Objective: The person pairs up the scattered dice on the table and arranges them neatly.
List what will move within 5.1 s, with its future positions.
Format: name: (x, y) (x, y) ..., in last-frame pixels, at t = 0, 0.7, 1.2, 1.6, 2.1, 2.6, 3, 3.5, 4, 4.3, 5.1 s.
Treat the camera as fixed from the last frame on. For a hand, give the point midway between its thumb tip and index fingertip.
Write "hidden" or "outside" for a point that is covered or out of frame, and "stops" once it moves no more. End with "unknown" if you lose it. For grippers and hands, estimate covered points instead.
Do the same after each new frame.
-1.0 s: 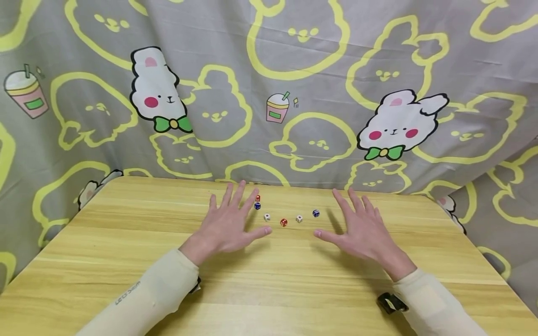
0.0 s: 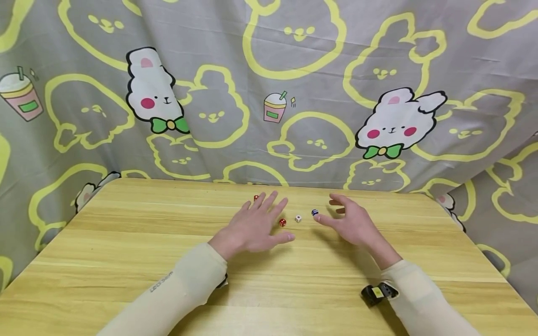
blue die: (315, 212) (315, 212) (315, 212) (315, 212) (315, 212) (315, 213) (314, 213) (305, 217) (298, 224) (292, 234) (281, 262)
left hand: (291, 217) (312, 226) unknown
right hand: (323, 205) (321, 213) (318, 213) (318, 215) (317, 216) (316, 215) (314, 213) (306, 218) (299, 227) (294, 237) (281, 268)

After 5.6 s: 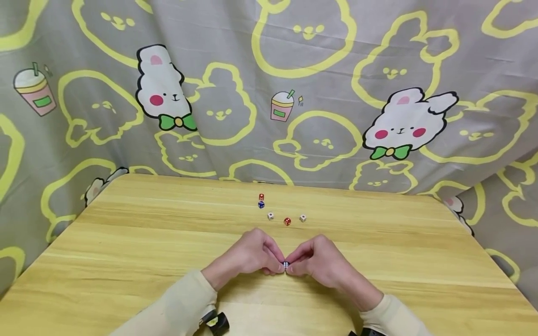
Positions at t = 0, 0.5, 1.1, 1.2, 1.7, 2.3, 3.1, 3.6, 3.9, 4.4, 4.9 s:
right hand: (286, 270) (286, 271) (286, 271) (286, 271) (286, 271) (287, 270) (291, 254) (291, 221) (285, 210) (277, 205) (271, 206)

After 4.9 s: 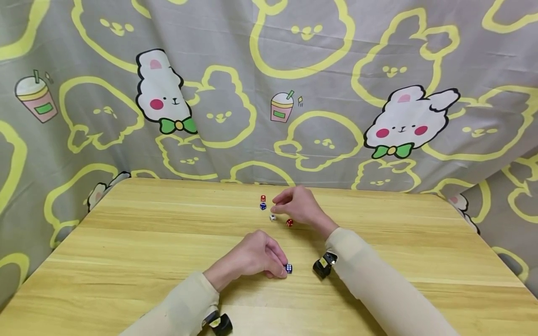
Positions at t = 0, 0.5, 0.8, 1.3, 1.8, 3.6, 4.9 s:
blue die: (263, 206) (263, 206) (263, 206) (262, 206) (263, 205) (280, 200) (294, 208)
right hand: (272, 208) (268, 208) (265, 208) (263, 209) (263, 209) (280, 202) (295, 211)

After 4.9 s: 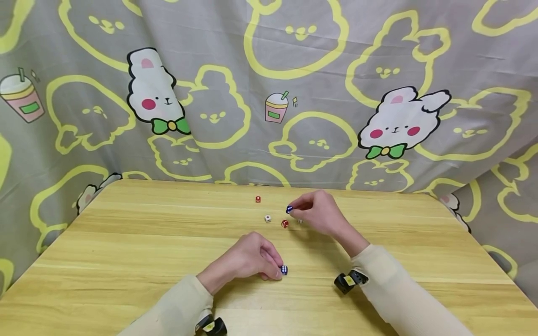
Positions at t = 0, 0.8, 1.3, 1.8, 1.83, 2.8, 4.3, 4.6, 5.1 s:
blue die: (289, 209) (292, 219) (294, 229) (295, 244) (295, 245) (290, 269) stops
right hand: (290, 212) (292, 222) (295, 233) (296, 247) (296, 248) (291, 277) stops

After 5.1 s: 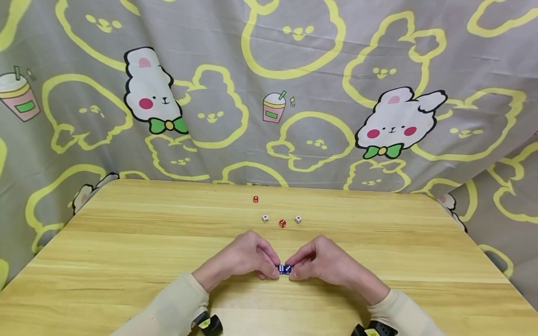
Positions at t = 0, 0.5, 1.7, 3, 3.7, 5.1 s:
left hand: (279, 273) (279, 274) (278, 261) (292, 217) (293, 214) (301, 222)

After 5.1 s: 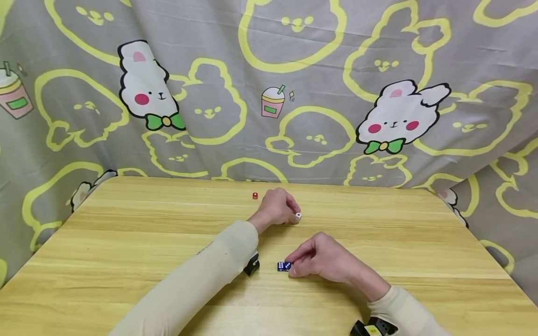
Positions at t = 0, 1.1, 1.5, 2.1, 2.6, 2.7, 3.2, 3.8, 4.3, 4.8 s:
white die: (298, 216) (289, 213) (285, 219) (281, 229) (276, 240) (276, 242) (276, 245) stops
left hand: (300, 219) (291, 218) (286, 223) (282, 234) (278, 247) (277, 248) (276, 252) stops

